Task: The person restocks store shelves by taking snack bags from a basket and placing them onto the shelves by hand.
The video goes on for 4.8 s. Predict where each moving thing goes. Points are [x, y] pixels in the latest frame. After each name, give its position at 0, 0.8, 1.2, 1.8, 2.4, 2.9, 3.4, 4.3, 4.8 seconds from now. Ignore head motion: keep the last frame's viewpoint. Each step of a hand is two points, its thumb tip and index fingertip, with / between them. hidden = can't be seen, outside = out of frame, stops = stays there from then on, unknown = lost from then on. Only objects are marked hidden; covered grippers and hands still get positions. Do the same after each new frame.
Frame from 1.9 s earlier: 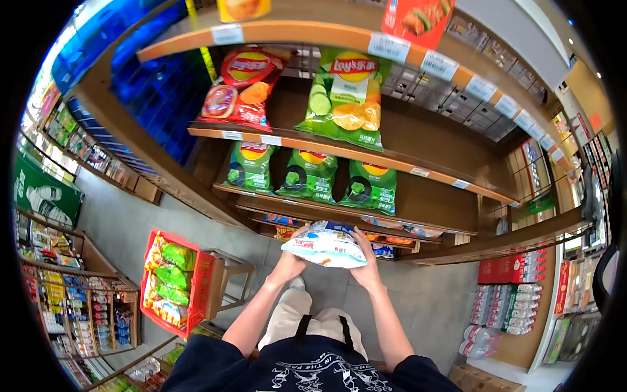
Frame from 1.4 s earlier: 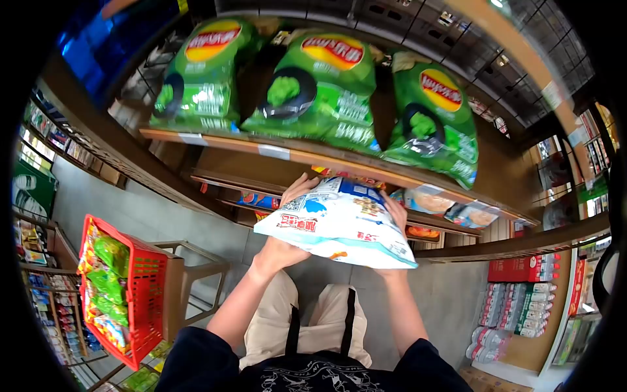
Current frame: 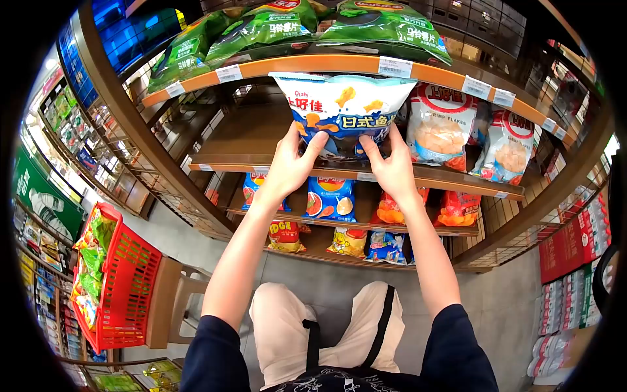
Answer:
blue and white snack bag: [343, 116] [350, 119] [346, 120] [338, 130] [345, 147] stops
left hand: [324, 132]/[319, 120] [326, 145]/[305, 123] [321, 149]/[301, 130] [295, 134]/[275, 108] [223, 100]/[224, 88] [43, 147]/[62, 157] unknown
right hand: [362, 139]/[374, 118] [369, 146]/[392, 122] [360, 152]/[381, 131] [351, 149]/[369, 129] [246, 133]/[274, 119] [79, 130]/[121, 123] unknown

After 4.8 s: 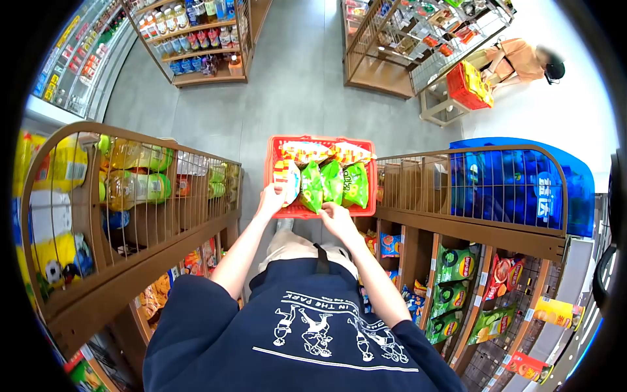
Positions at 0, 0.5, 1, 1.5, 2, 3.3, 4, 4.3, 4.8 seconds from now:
red and yellow prawn cracker bag: [286, 182] [285, 178] [284, 178] [286, 183] [305, 159] [393, 269] [419, 310] [433, 300] [434, 280]
left hand: [285, 189]/[279, 189] [283, 193]/[280, 195] [277, 195]/[277, 200] [279, 202]/[280, 207] [306, 172]/[307, 177] unknown
right hand: [320, 211]/[323, 205] [302, 209]/[305, 204] [291, 212]/[305, 194] [291, 218]/[301, 199] [286, 195]/[303, 174] [396, 305]/[412, 284] [406, 345]/[424, 330] [428, 328]/[441, 317] [433, 287]/[440, 288]

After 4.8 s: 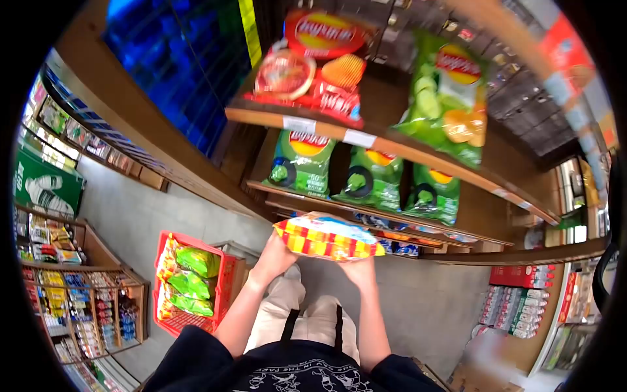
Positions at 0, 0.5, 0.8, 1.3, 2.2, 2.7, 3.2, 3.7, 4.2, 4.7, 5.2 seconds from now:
red and yellow prawn cracker bag: [328, 238] [317, 239] [318, 240] [322, 195] [339, 165] [340, 167] [340, 167] hidden hidden hidden hidden
left hand: [307, 246]/[307, 226] [309, 234]/[307, 219] [305, 237]/[297, 219] [315, 218]/[313, 210] [335, 178]/[328, 164] [314, 213]/[313, 208] [310, 214]/[312, 209] [305, 210]/[303, 202] [287, 263]/[283, 254] [266, 324]/[256, 312] [223, 373]/[220, 364]
right hand: [331, 255]/[344, 234] [331, 234]/[333, 223] [329, 231]/[330, 224] [327, 220]/[338, 204] [330, 199]/[350, 189] [327, 207]/[336, 200] [323, 206]/[330, 200] [314, 205]/[319, 200] [317, 284]/[324, 281] [326, 332]/[334, 320] [259, 384]/[264, 370]

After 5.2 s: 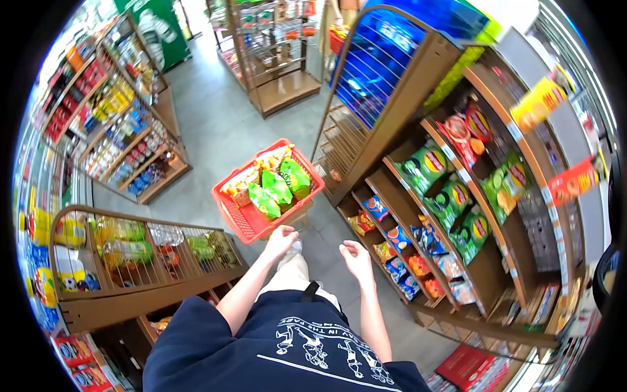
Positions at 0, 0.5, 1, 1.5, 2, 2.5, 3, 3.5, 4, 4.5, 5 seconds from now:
red and yellow prawn cracker bag: [240, 184] [240, 184] [242, 185] [243, 185] [236, 181] [219, 158] [256, 159] [305, 166] [349, 197] [371, 243] [381, 249]
left hand: [296, 233]/[292, 229] [238, 204]/[227, 206] [224, 186]/[219, 184] [219, 187]/[219, 190] [205, 182]/[208, 184] [174, 150]/[177, 153] [204, 124]/[211, 122] [274, 150]/[279, 144] [333, 191]/[331, 178] [371, 264]/[371, 240] [372, 262]/[377, 243]
right hand: [341, 247]/[345, 243] [241, 221]/[246, 211] [228, 207]/[232, 201] [231, 205]/[236, 201] [229, 205]/[232, 203] [224, 169]/[235, 144] [242, 150]/[253, 142] [298, 147]/[306, 147] [347, 202]/[351, 198] [378, 268]/[380, 254] [382, 270]/[389, 255]

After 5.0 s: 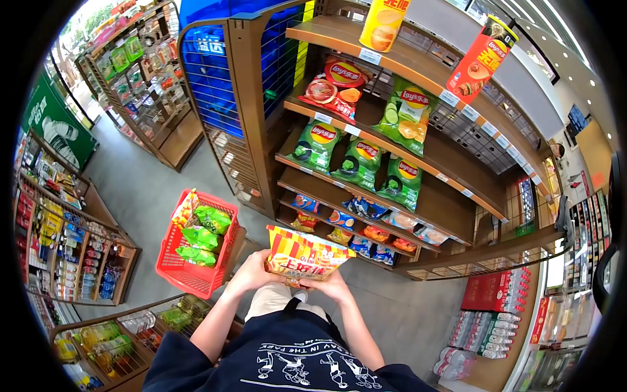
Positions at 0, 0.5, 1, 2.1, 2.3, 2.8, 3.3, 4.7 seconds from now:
red and yellow prawn cracker bag: [306, 256] [309, 214] [306, 191] [312, 207] [313, 211] [321, 188] [332, 176] [333, 179]
left hand: [284, 281]/[283, 259] [290, 220]/[287, 210] [289, 179]/[288, 173] [302, 208]/[303, 198] [304, 212]/[304, 200] [316, 199]/[314, 191] [329, 181]/[326, 174] [320, 188]/[315, 183]
right hand: [302, 282]/[306, 263] [303, 236]/[311, 223] [308, 208]/[316, 193] [320, 204]/[324, 199] [318, 208]/[322, 202] [326, 199]/[337, 190] [331, 183]/[344, 175] [331, 195]/[346, 191]

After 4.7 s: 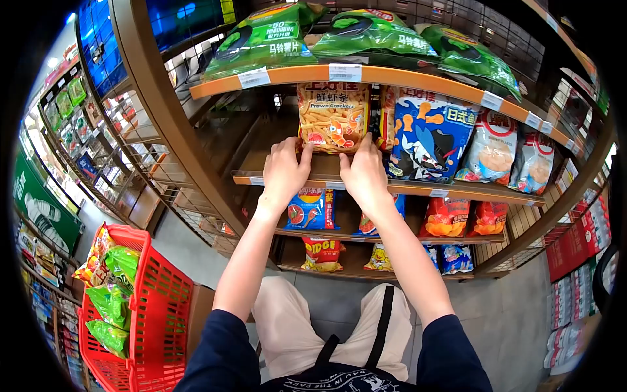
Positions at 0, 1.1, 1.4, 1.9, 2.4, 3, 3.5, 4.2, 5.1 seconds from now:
red and yellow prawn cracker bag: [333, 118] hidden hidden hidden [327, 149] [327, 149] [327, 149] [327, 149] hidden
red and yellow prawn cracker bag: [95, 258] [95, 258] [95, 258] [95, 258] [95, 258] [97, 279] [115, 284] [52, 232] [26, 177]
left hand: [310, 146]/[298, 143] [268, 125]/[266, 116] [158, 145]/[170, 145] unknown
right hand: [345, 157]/[373, 135] [322, 132]/[333, 113] [295, 124]/[321, 84] unknown

